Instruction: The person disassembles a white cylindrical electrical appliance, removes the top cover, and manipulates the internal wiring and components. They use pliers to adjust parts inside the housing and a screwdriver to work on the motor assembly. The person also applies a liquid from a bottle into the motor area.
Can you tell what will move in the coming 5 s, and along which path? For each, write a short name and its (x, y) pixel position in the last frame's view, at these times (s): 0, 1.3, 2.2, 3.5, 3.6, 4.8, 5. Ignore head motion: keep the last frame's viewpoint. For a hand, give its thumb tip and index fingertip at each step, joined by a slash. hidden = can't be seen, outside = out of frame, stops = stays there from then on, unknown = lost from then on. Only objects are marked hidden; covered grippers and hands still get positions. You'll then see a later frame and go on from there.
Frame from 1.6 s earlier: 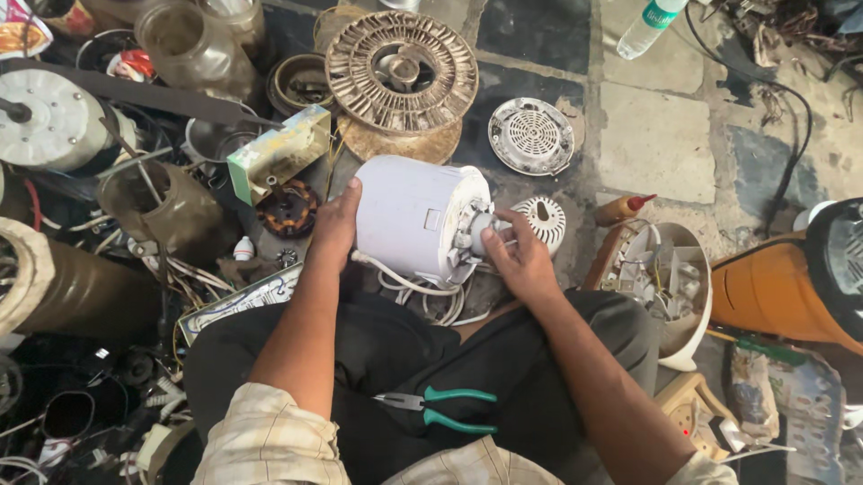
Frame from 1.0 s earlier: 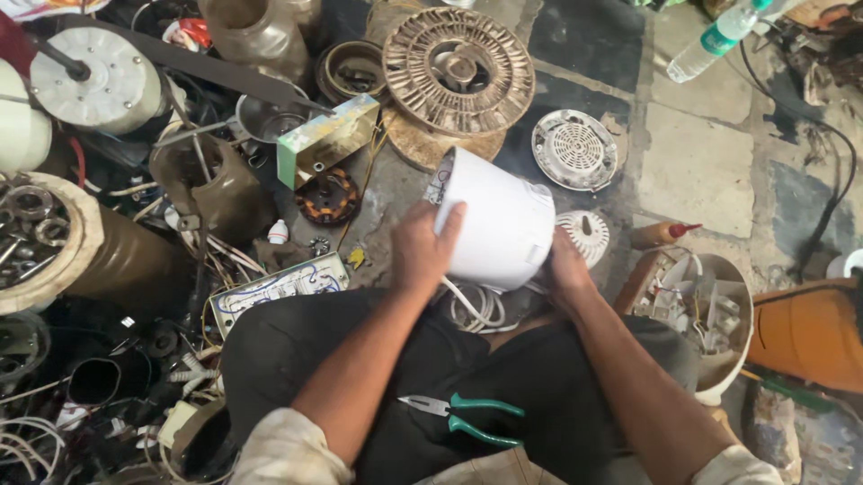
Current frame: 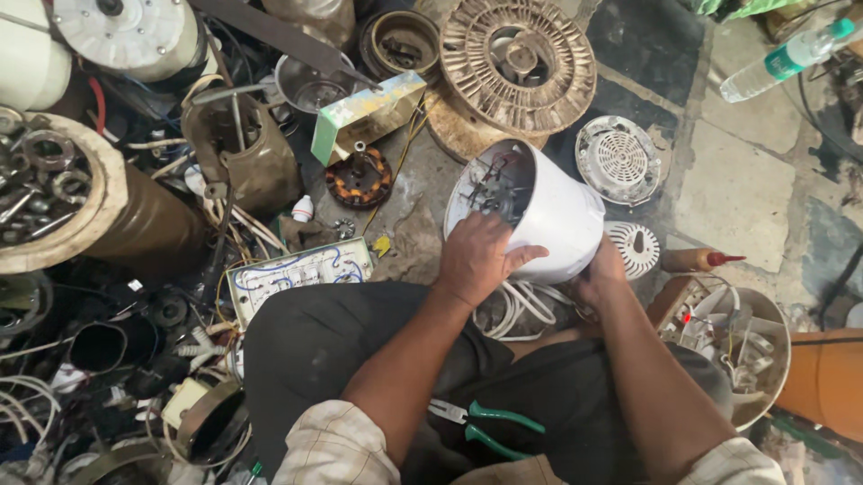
white cylindrical appliance housing with motor: (526, 213) (544, 209) (539, 208) (518, 196) (519, 196) (531, 195) (530, 194)
green-handled needle-nose pliers: (479, 423) (530, 420) (485, 377) (472, 220) (472, 222) (454, 225) (447, 223)
left hand: (542, 254)/(502, 246) (519, 426)/(511, 416) (514, 418)/(508, 408) (491, 223)/(481, 212) (492, 229)/(482, 218) (457, 241)/(451, 232) (455, 240)/(454, 233)
right hand: (595, 221)/(566, 216) (597, 230)/(582, 221) (594, 230)/(582, 222) (589, 219)/(577, 212) (589, 217)/(576, 209) (588, 202)/(570, 187) (587, 201)/(570, 187)

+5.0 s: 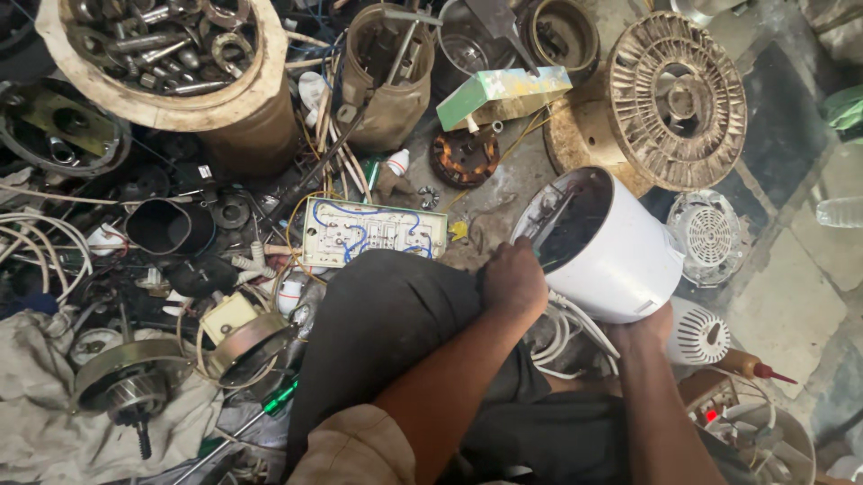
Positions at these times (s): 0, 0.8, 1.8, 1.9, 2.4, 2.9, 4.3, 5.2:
white cylindrical appliance housing with motor: (600, 245) (610, 238) (615, 263) (617, 258) (628, 256) (625, 258) (591, 253) (595, 257)
green-handled needle-nose pliers: (527, 241) (521, 221) (562, 230) (549, 230) (550, 241) (550, 238) (522, 228) (522, 227)
left hand: (525, 260)/(525, 252) (537, 240)/(531, 236) (514, 238)/(550, 204) (505, 246)/(544, 208) (501, 254)/(543, 221) (513, 244)/(543, 218) (497, 229)/(507, 216) (495, 230)/(508, 213)
right hand: (656, 279)/(642, 257) (662, 281)/(647, 258) (668, 287)/(650, 271) (671, 285)/(649, 267) (676, 270)/(652, 252) (670, 272)/(650, 255) (648, 289)/(639, 269) (639, 277)/(620, 268)

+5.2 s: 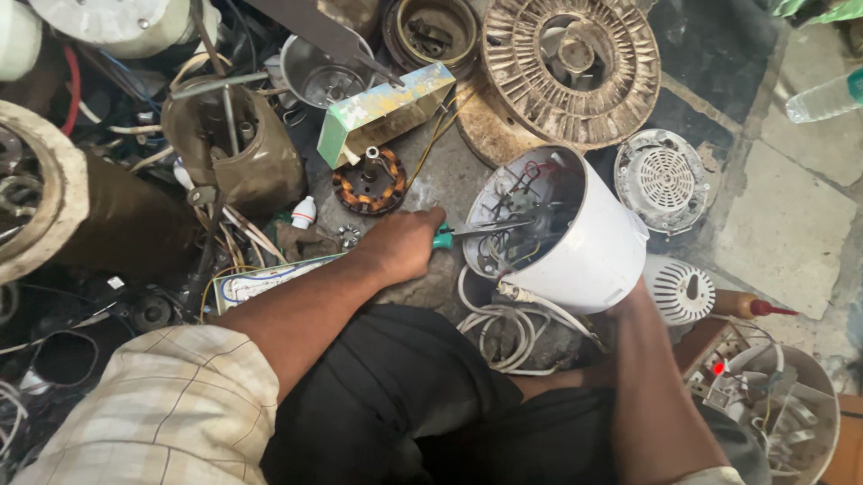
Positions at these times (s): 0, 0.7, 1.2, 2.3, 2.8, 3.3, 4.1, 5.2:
white cylindrical appliance housing with motor: (556, 230) (556, 225) (555, 219) (548, 223) (548, 218) (542, 226) (534, 230) (527, 229)
green-handled needle-nose pliers: (449, 236) (449, 230) (452, 231) (439, 231) (439, 228) (436, 227) (429, 241) (438, 237)
left hand: (422, 248)/(431, 227) (422, 244)/(433, 223) (429, 248)/(434, 230) (423, 253)/(425, 236) (417, 255)/(421, 235) (411, 256)/(417, 233) (405, 259)/(412, 237) (419, 259)/(419, 246)
right hand: (604, 237)/(584, 234) (612, 227)/(595, 212) (626, 243)/(607, 223) (587, 252)/(593, 232) (609, 240)/(594, 227) (608, 244)/(591, 234) (577, 295)/(567, 262) (569, 274)/(570, 254)

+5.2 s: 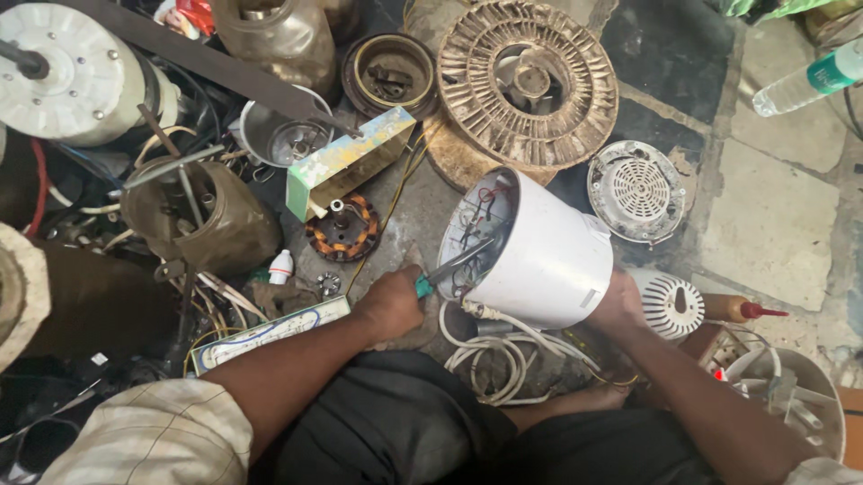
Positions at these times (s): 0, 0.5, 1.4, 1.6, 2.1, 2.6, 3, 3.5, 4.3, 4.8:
white cylindrical appliance housing with motor: (526, 249) (524, 250) (518, 271) (510, 282) (496, 268) (505, 269) (517, 266) (542, 271) (530, 281) (543, 273)
green-handled needle-nose pliers: (429, 282) (426, 282) (405, 298) (396, 306) (375, 301) (384, 309) (392, 315) stops
left hand: (416, 300)/(415, 286) (414, 304)/(413, 287) (385, 309)/(391, 281) (379, 314)/(390, 289) (356, 316)/(348, 277) (460, 264)/(444, 266) (505, 259)/(492, 252) (588, 304)/(565, 281) (580, 382)/(585, 370) (576, 364)/(582, 350)
right hand: (574, 291)/(572, 271) (569, 293)/(571, 269) (617, 291)/(592, 283) (601, 296)/(583, 278) (615, 260)/(572, 256) (596, 265)/(567, 268) (590, 260)/(545, 270) (599, 256)/(555, 247) (578, 272)/(551, 260) (619, 253)/(585, 247)

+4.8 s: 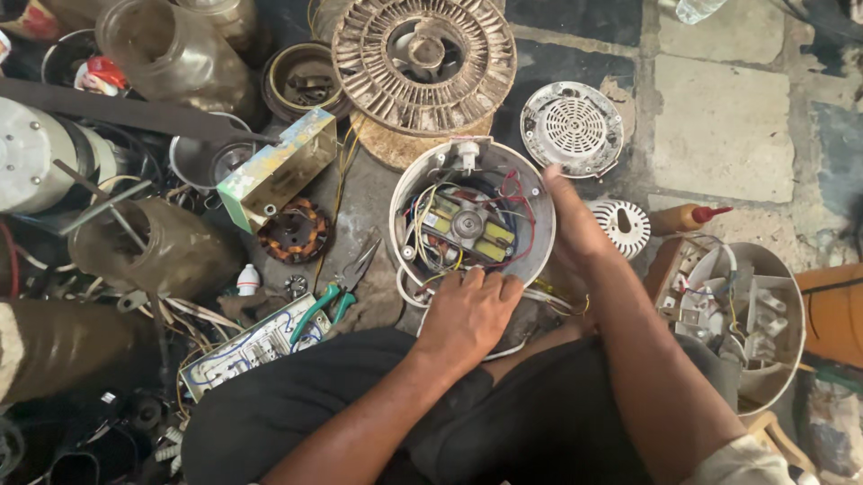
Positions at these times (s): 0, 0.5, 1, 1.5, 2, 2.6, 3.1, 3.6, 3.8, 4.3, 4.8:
white cylindrical appliance housing with motor: (472, 222) (468, 226) (466, 216) (469, 220) (469, 222) (469, 220) (466, 221) (466, 226) (469, 233) (474, 234) (458, 249)
left hand: (504, 300)/(508, 285) (358, 205)/(363, 201) (399, 229)/(418, 233) (395, 230)/(417, 231) (399, 236)/(418, 235) (403, 238)/(418, 236) (391, 233)/(414, 233) (394, 229)/(416, 226) (405, 227)/(423, 224) (412, 223)/(427, 217) (414, 220)/(429, 210)
right hand: (541, 183)/(515, 187) (533, 215)/(515, 183) (524, 194)/(517, 198) (528, 192)/(509, 185) (529, 192)/(510, 188) (527, 192)/(512, 187) (528, 190)/(513, 192) (521, 192)/(506, 193) (546, 176)/(512, 173) (524, 194)/(492, 195) (536, 191)/(503, 195)

